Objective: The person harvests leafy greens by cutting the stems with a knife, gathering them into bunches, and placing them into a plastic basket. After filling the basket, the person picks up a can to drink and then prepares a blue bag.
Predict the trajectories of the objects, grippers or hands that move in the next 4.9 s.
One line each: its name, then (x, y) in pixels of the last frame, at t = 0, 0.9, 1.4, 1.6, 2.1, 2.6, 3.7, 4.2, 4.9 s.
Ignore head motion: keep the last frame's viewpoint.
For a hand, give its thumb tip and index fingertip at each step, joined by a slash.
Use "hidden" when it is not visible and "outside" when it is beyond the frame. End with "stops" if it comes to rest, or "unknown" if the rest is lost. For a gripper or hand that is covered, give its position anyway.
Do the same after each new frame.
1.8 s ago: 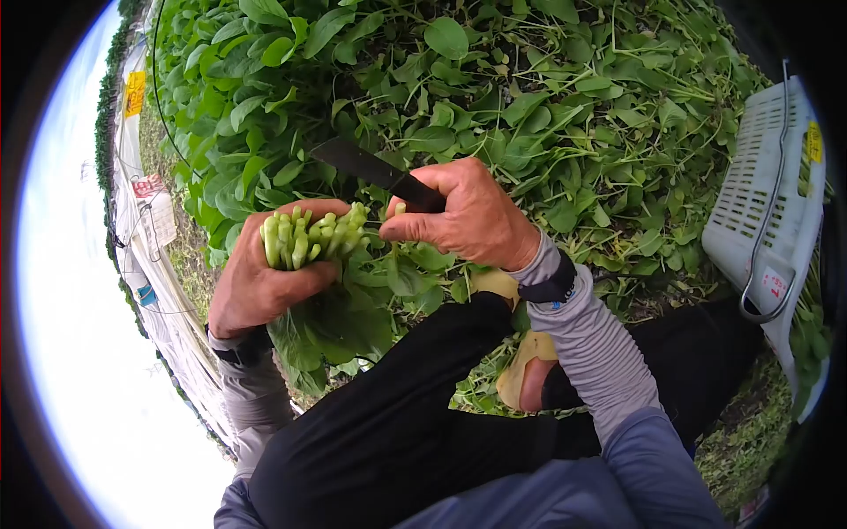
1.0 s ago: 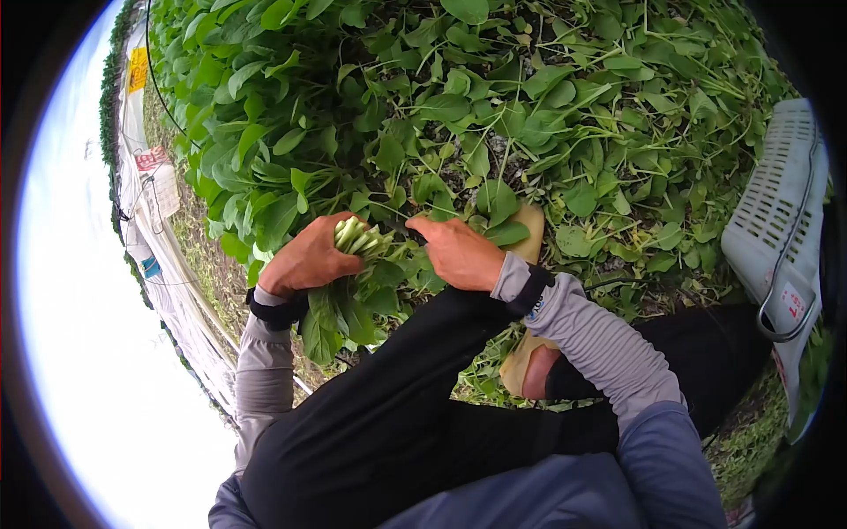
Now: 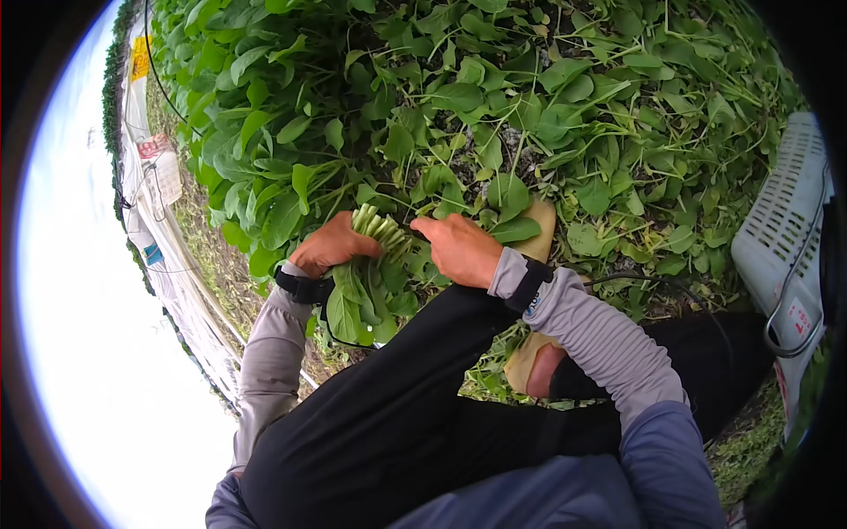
black-handled knife: (412, 231) (406, 149) (451, 122) hidden hidden hidden hidden hidden hidden
large bunch of leafy greens: (365, 267) (345, 248) (354, 215) (336, 193) (356, 197) hidden hidden hidden hidden
left hand: (382, 254)/(388, 228) (355, 230)/(372, 180) (342, 184)/(349, 128) (291, 148)/(304, 113) (275, 139)/(314, 113) (293, 414)/(270, 277) unknown
right hand: (437, 248)/(415, 227) (394, 191)/(396, 189) (457, 128)/(447, 105) (332, 240)/(370, 116) (361, 263)/(400, 110) unknown

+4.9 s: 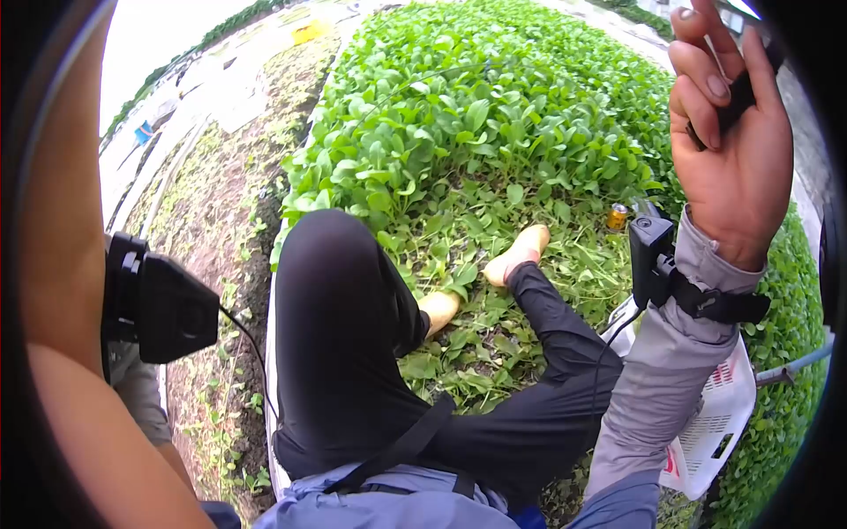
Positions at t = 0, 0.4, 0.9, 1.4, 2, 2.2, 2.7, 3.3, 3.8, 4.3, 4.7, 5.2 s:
black-handled knife: (735, 95) (462, 252) (408, 271) (404, 262) (393, 276) (389, 281) (381, 293) (394, 274) (405, 257) (473, 241) (442, 207) (410, 243)
smaller bunch of leafy greens: hidden hidden hidden (387, 239) (378, 270) (374, 274) (369, 246) (339, 274) (360, 255) (382, 221) (407, 231) (378, 254)
left hand: (204, 403)/(248, 39) (442, 195)/(446, 194) (386, 274)/(385, 267) (392, 248)/(392, 245) (377, 281)/(379, 270) (374, 277)/(376, 275) (385, 245)/(378, 246) (344, 266)/(344, 267) (366, 254)/(363, 251) (395, 221)/(389, 217) (410, 238)/(414, 236) (389, 256)/(394, 251)

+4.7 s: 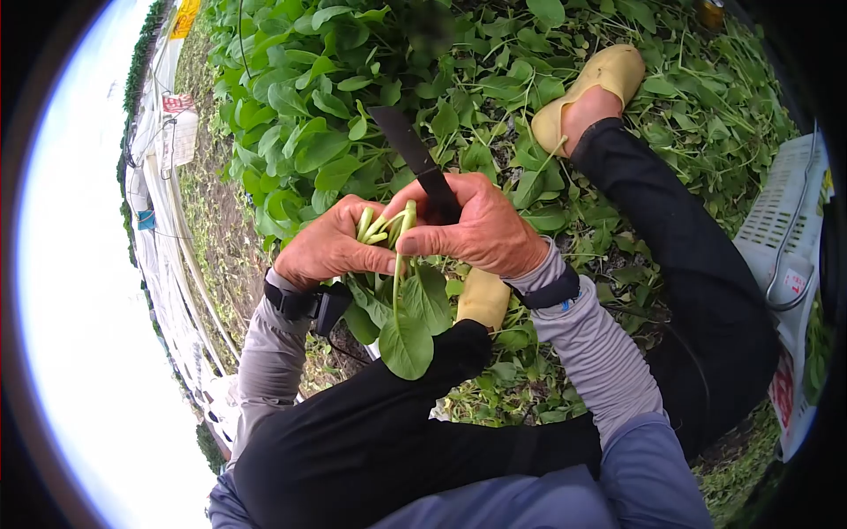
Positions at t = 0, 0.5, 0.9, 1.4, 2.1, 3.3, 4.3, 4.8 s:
black-handled knife: (422, 165) (422, 207) (399, 272) (409, 252) hidden (423, 209) (396, 232) (403, 286)
smaller bunch of leafy greens: (388, 271) (385, 266) (373, 274) (385, 288) (360, 219) (344, 247) (351, 215) (349, 222)
left hand: (405, 268)/(412, 238) (401, 263)/(404, 238) (379, 277)/(372, 268) (374, 295)/(385, 282) (347, 225)/(350, 220) (383, 267)/(367, 209) (361, 218)/(359, 214) (350, 220)/(353, 209)
right hand: (399, 246)/(389, 213) (412, 245)/(418, 236) (419, 289)/(414, 278) (428, 271)/(415, 250) (401, 208)/(390, 189) (407, 237)/(410, 235) (405, 246)/(399, 227) (415, 294)/(404, 279)

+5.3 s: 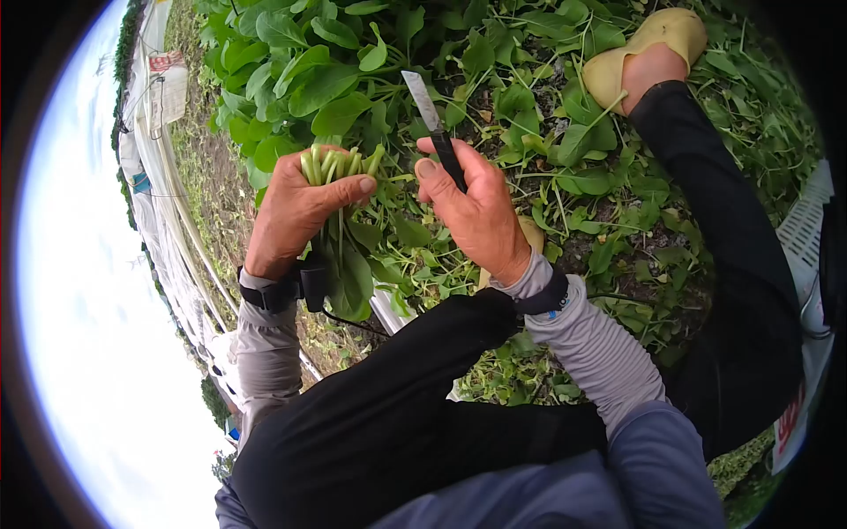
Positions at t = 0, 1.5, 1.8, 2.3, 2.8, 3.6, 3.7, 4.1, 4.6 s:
black-handled knife: (437, 131) (418, 69) (404, 153) (476, 117) (524, 92) (560, 77) (450, 108) (467, 99) (445, 154)
smaller bunch of leafy greens: (339, 214) (320, 89) (313, 103) (318, 146) (328, 152) (329, 171) (333, 168) (380, 193) (387, 222)
left hand: (373, 182)/(360, 174) (348, 91)/(353, 79) (350, 96)/(354, 89) (319, 153)/(316, 126) (327, 157)/(325, 135) (339, 161)/(334, 149) (342, 160)/(335, 146) (397, 202)/(391, 164) (411, 219)/(411, 190)
right hand: (421, 168)/(426, 158) (419, 83)/(419, 61) (410, 161)/(403, 138) (430, 164)/(456, 137) (478, 111)/(460, 116) (508, 96)/(512, 87) (412, 163)/(430, 112) (422, 146)/(426, 139) (405, 199)/(406, 189)

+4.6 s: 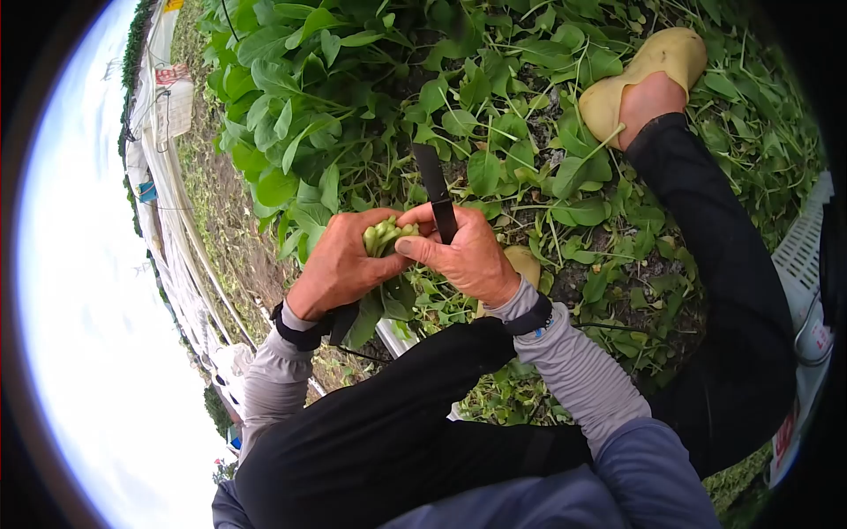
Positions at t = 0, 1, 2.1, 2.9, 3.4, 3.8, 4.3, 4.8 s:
black-handled knife: (438, 196) (397, 135) (429, 194) hidden hidden (411, 189) (400, 203) (420, 229)
smaller bunch of leafy greens: (383, 262) (326, 156) (360, 214) (330, 212) (333, 217) (315, 242) (335, 257) (376, 281)
left hand: (405, 258)/(406, 229) (329, 142)/(322, 119) (367, 204)/(371, 161) (335, 191)/(327, 177) (332, 203)/(329, 184) (321, 248)/(315, 213) (355, 256)/(356, 217) (406, 278)/(405, 252)
right hand: (399, 241)/(401, 229) (400, 148)/(400, 135) (438, 222)/(437, 206) (375, 170)/(373, 159) (382, 193)/(376, 175) (385, 239)/(390, 206) (399, 224)/(410, 213) (400, 256)/(409, 253)

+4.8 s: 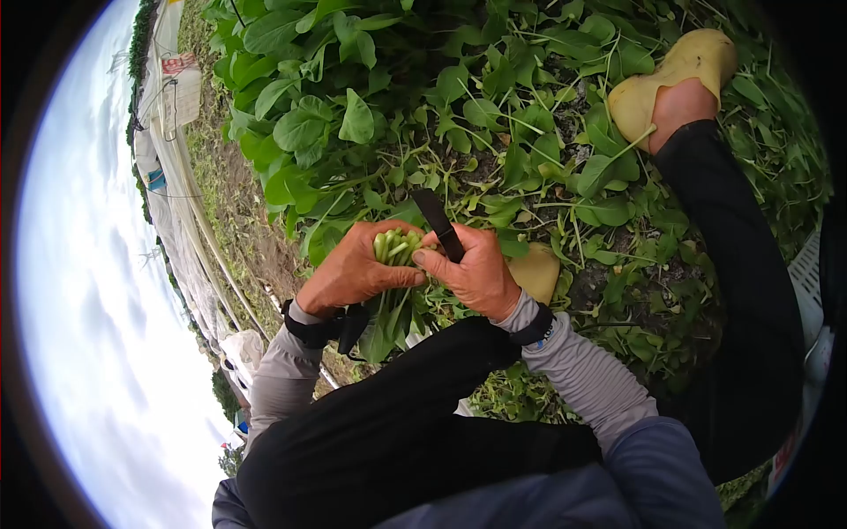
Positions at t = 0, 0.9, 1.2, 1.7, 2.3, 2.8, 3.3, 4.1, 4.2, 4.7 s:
black-handled knife: (441, 226) (415, 178) (409, 167) (421, 182) hidden hidden (400, 177) (421, 184) (416, 184) (406, 218)
smaller bunch of leafy greens: (393, 280) (345, 236) (340, 246) (356, 258) (350, 261) (344, 259) (321, 273) (356, 283) (358, 278) (336, 288)
left hand: (424, 278)/(424, 250) (348, 218)/(339, 202) (346, 234)/(336, 206) (376, 244)/(378, 208) (356, 246)/(345, 218) (350, 241)/(340, 226) (334, 264)/(330, 232) (367, 270)/(380, 219) (368, 266)/(381, 219) (347, 280)/(352, 257)
right hand: (419, 255)/(428, 251) (394, 201)/(394, 191) (393, 203)/(398, 187) (392, 237)/(390, 232) (415, 225)/(402, 198) (404, 218)/(398, 201) (395, 203)/(397, 198) (398, 248)/(394, 239) (391, 245)/(390, 236) (404, 243)/(393, 221)

